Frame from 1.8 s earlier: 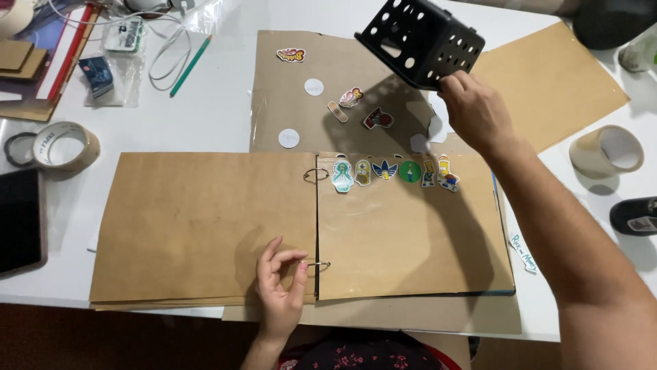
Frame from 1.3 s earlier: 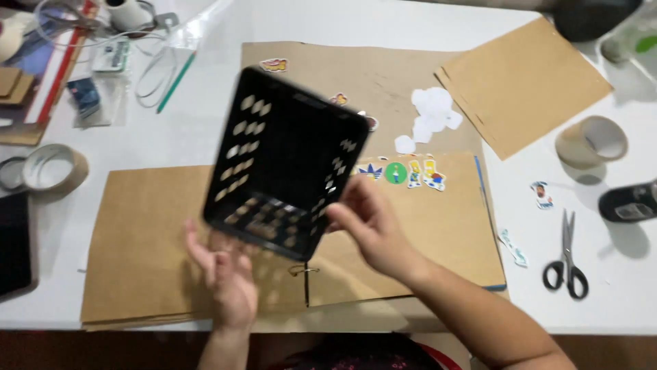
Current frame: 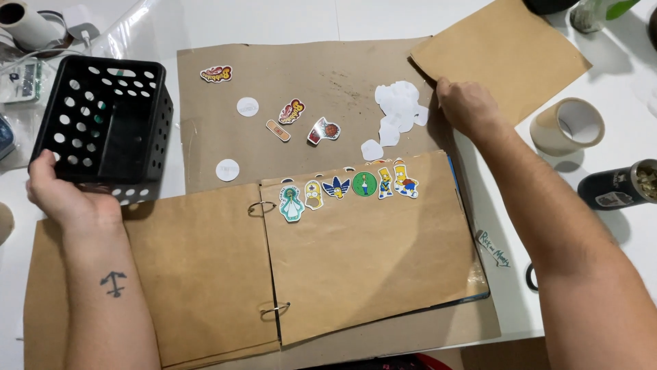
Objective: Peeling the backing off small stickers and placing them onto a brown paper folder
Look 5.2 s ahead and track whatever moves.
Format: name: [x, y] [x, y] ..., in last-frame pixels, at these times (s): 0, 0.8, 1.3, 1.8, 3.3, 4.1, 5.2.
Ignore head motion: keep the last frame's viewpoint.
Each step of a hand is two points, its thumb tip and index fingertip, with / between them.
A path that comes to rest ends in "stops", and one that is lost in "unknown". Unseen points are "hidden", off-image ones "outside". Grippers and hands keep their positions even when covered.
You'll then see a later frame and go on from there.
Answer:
loose brown paper sheets: [501, 64] [470, 107] stops
stack of cat stickers: [400, 109] [398, 106] [393, 106] [378, 108] [389, 92] stops
small black triangular sticker: [372, 150] [372, 150] [372, 150] hidden [351, 109] [363, 103] [363, 103]
left hand: [50, 156]/[46, 151] [139, 296]/[40, 319] [389, 197]/[365, 134] [403, 176]/[379, 121] [208, 160]/[206, 157] [289, 208]/[290, 209] [347, 256]/[349, 203]
right hand: [459, 95]/[454, 96] [395, 117]/[419, 77] [385, 126]/[408, 91] [379, 135]/[390, 111] [354, 117]/[358, 98] [326, 206]/[325, 195] [356, 209]/[357, 200]

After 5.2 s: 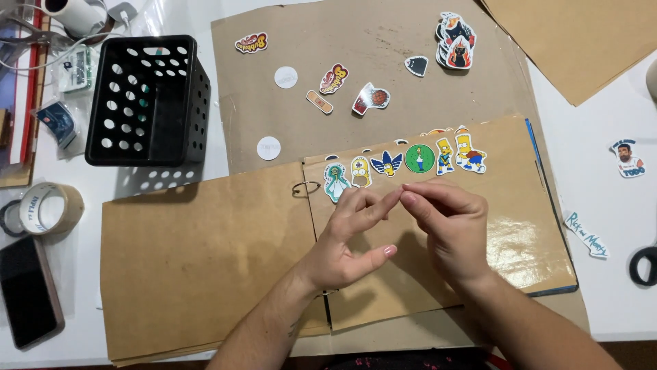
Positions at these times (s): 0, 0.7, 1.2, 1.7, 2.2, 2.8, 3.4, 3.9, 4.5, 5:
bandage-shaped sticker: [319, 102] [319, 102] [319, 102] [319, 102] [319, 102] [319, 102] [319, 102] [317, 105] [346, 188] [385, 301]
small piece of clear tape: [401, 188] [352, 233] [358, 236] [373, 225] [374, 231] [374, 231] [371, 210] [412, 224] [465, 243] hidden
left hand: [395, 252]/[398, 192] [371, 231]/[374, 243] [374, 238]/[373, 246] [368, 229]/[351, 194] [371, 237]/[366, 204] [370, 234]/[373, 228] [356, 210]/[361, 206] [325, 111]/[306, 92] [346, 196]/[339, 196] [367, 320]/[369, 321]
right hand: [405, 196]/[407, 186] [389, 218]/[385, 221] [386, 230]/[381, 230] [386, 231]/[377, 228] [383, 229]/[378, 231] [379, 235]/[380, 231] [385, 214]/[384, 209] [520, 159]/[515, 155] [478, 269]/[482, 250] [393, 317]/[406, 305]

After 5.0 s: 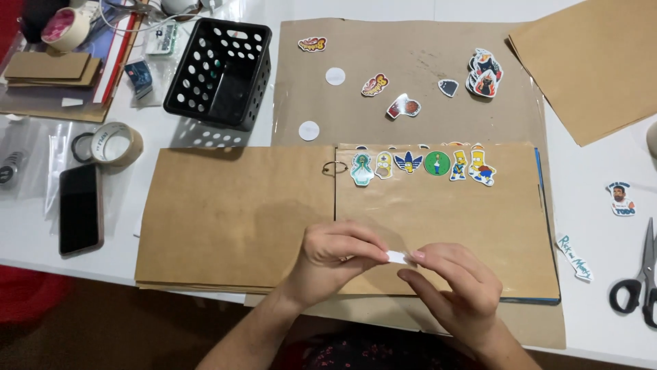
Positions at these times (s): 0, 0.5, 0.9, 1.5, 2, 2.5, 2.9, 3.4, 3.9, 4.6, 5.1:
bandage-shaped sticker: [398, 257] [411, 230] [407, 237] [430, 235] stops
round dark picture sticker: [309, 131] [309, 131] [311, 125] [360, 184] [397, 235] [486, 218] [509, 168] [511, 166] [507, 163] [504, 162] [511, 162]
left hand: [385, 260]/[387, 259] [302, 144]/[307, 137] [299, 143]/[313, 128] [358, 188]/[356, 183] [396, 228]/[400, 206] [489, 215]/[499, 195] [480, 236]/[491, 182] [476, 237]/[490, 179] [478, 235]/[489, 180] [475, 238]/[487, 183] [478, 237]/[479, 203]
right hand: [404, 268]/[418, 255] [408, 248]/[417, 228] [403, 255]/[413, 231] [398, 275]/[409, 242] [435, 266]/[458, 234] [497, 217]/[523, 186] [522, 164]/[548, 142] [520, 157]/[543, 127] [515, 155]/[539, 126] [520, 172]/[527, 133] [429, 113]/[431, 72]

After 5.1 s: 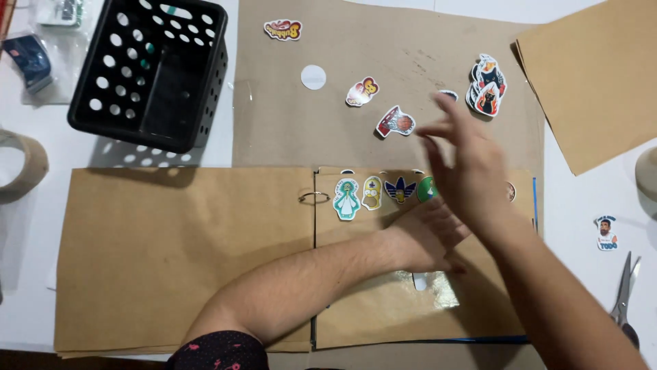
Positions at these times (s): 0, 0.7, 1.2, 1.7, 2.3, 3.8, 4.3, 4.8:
bandage-shaped sticker: [420, 281] [420, 281] [420, 281] [420, 281] [420, 281] [418, 278] [481, 297] [501, 281]
round dark picture sticker: [313, 77] [421, 103] [540, 214] [498, 223] stops
left hand: [466, 274]/[467, 231] [467, 281]/[471, 217] [471, 288]/[483, 215] [471, 289]/[483, 215] [471, 290]/[484, 216] [487, 224]/[495, 209] [485, 292]/[507, 268] [517, 273]/[513, 275]
right hand: [427, 141]/[436, 98] [429, 110]/[474, 57] [551, 216]/[595, 187] [507, 222]/[551, 180] [501, 222]/[545, 157] [395, 320]/[426, 285] [478, 324]/[476, 301] [497, 302]/[493, 278]

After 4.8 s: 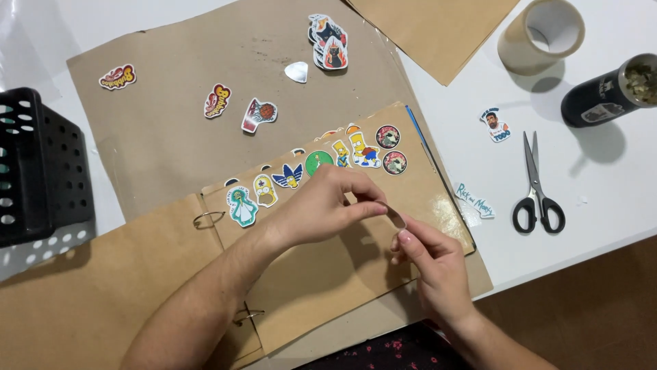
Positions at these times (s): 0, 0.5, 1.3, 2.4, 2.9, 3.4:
bandage-shaped sticker: [394, 217] [408, 140] [410, 140] [402, 132] stops
black mate cup: [612, 92] [612, 92] [612, 92] [612, 92] [513, 63] hidden
left hand: [386, 206]/[386, 209] [406, 134]/[400, 135] [404, 134]/[393, 131] [291, 273]/[289, 269] outside outside
right hand: [403, 237]/[397, 216] [424, 183]/[429, 165] [403, 176]/[409, 151] [395, 143]/[405, 152] [503, 58]/[511, 66] unknown

